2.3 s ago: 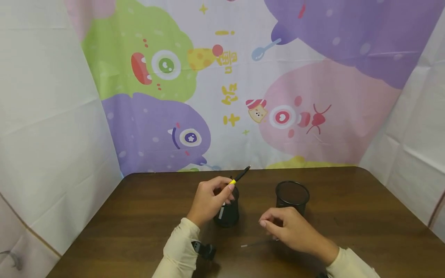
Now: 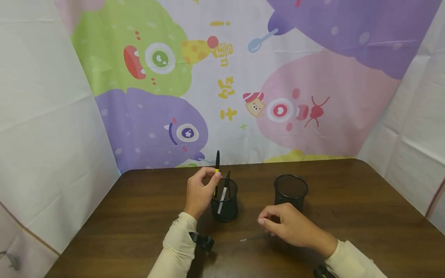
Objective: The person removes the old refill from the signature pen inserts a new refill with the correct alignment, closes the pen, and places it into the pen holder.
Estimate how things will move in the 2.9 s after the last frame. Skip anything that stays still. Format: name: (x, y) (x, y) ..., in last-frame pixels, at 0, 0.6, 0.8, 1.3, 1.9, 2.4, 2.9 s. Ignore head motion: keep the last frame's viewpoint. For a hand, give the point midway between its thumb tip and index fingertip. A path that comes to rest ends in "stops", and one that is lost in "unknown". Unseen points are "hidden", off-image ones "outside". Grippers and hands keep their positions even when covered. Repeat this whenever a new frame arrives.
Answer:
yellow and black pen: (217, 172) (220, 176) (219, 177) (222, 181) (221, 183) (221, 187) (221, 191)
left hand: (218, 172) (220, 176) (219, 176) (221, 179) (220, 179) (218, 183) (220, 187)

